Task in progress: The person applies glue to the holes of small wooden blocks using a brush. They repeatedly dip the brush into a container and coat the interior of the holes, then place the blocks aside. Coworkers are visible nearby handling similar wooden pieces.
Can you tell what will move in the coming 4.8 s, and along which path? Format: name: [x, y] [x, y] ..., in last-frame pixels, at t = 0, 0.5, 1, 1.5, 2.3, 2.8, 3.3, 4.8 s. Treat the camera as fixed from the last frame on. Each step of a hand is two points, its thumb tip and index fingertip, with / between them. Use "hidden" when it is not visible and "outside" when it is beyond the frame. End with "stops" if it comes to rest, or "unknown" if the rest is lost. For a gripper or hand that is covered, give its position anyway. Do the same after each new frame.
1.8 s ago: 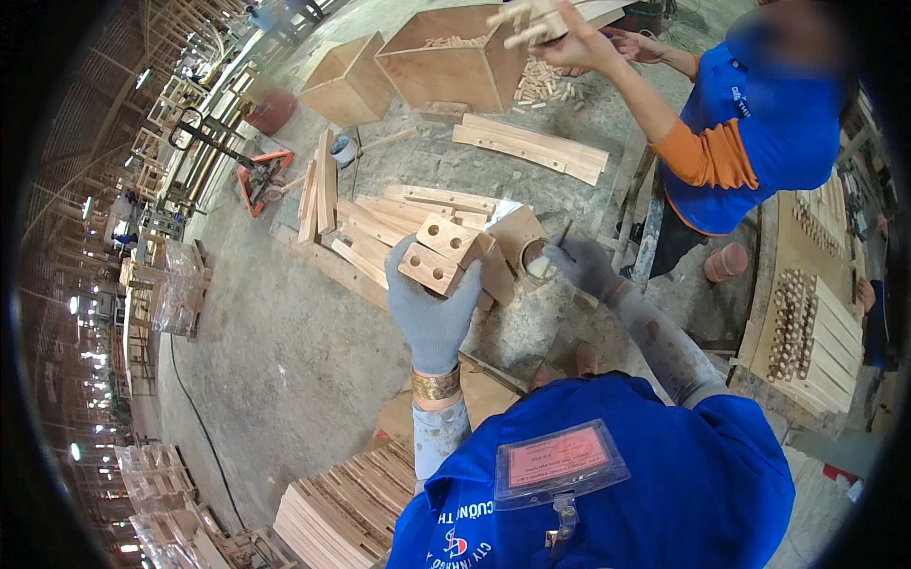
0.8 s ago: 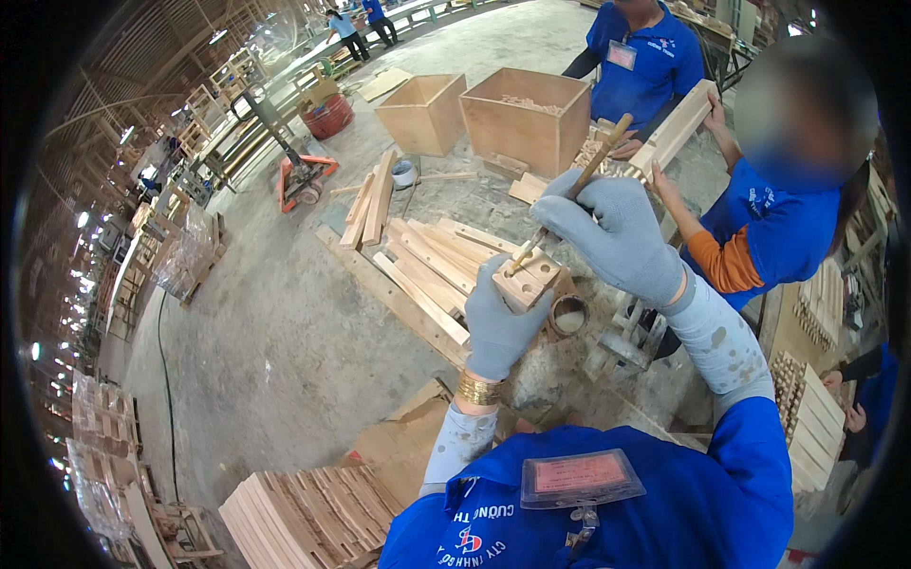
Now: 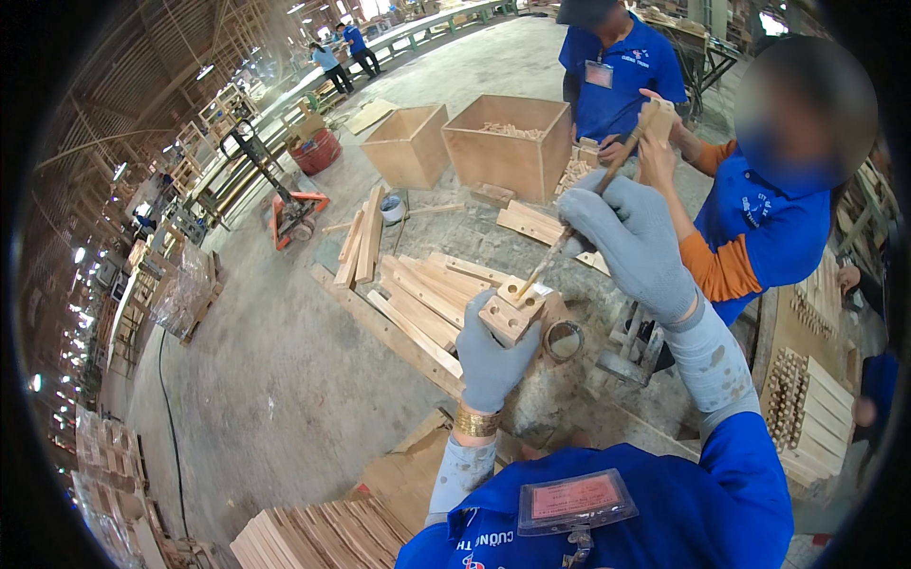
pair of drilled wooden pieces: [514, 312] [515, 307] [513, 309] [508, 315] [507, 311] [512, 311] [510, 310] [441, 301]
long thin glue brush: [587, 206] [552, 237] [530, 241] [575, 323] [623, 250] [532, 242] [572, 260] [459, 231]
left hand: [536, 324]/[496, 293] [539, 318]/[501, 286] [539, 319]/[498, 286] [529, 325]/[488, 296] [531, 323]/[490, 292] [538, 320]/[496, 290] [534, 320]/[491, 292] [494, 387]/[478, 354]
right hand: [561, 206]/[554, 218] [528, 274]/[532, 262] [512, 270]/[531, 258] [568, 327]/[575, 328] [622, 239]/[612, 253] [500, 287]/[515, 273] [558, 267]/[558, 258] [431, 255]/[433, 204]

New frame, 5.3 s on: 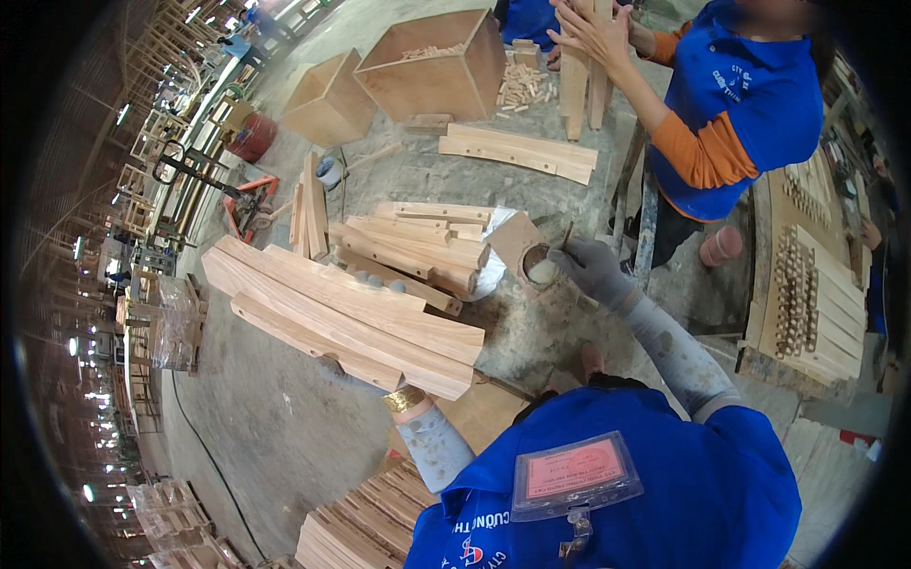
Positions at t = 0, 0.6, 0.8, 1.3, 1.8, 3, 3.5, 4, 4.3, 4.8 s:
pair of drilled wooden pieces: [346, 316] [349, 317] [356, 312] [368, 273] [364, 277] [369, 289] [373, 283] [383, 269] [390, 263] [385, 269]
long thin glue brush: [564, 243] [565, 250] [572, 265] [611, 208] [589, 224] [558, 248] [568, 257] [608, 236] [608, 248] [596, 247]
left hand: [314, 364]/[331, 284] [303, 349]/[328, 280] [304, 330]/[329, 274] [306, 284]/[328, 236] [292, 288]/[317, 233] [302, 297]/[318, 261] [304, 291]/[320, 256] [315, 277]/[333, 234] stops
right hand: [555, 255]/[564, 256] [556, 258]/[561, 259] [577, 258]/[572, 261] [610, 200]/[590, 215] [553, 237]/[549, 221] [549, 256]/[553, 259] [555, 266]/[554, 261] [616, 231]/[591, 236] [590, 252]/[574, 251] [573, 250]/[564, 252]

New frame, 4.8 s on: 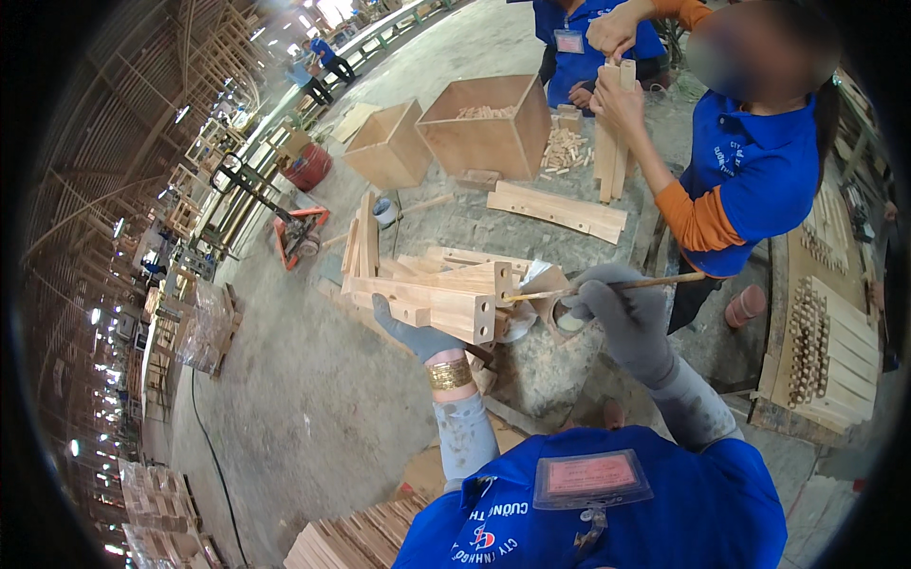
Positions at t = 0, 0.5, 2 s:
long thin glue brush: [605, 287] [615, 273] [585, 286]
right hand: [586, 289]/[580, 291] [616, 269]/[596, 289] [607, 291]/[591, 279]

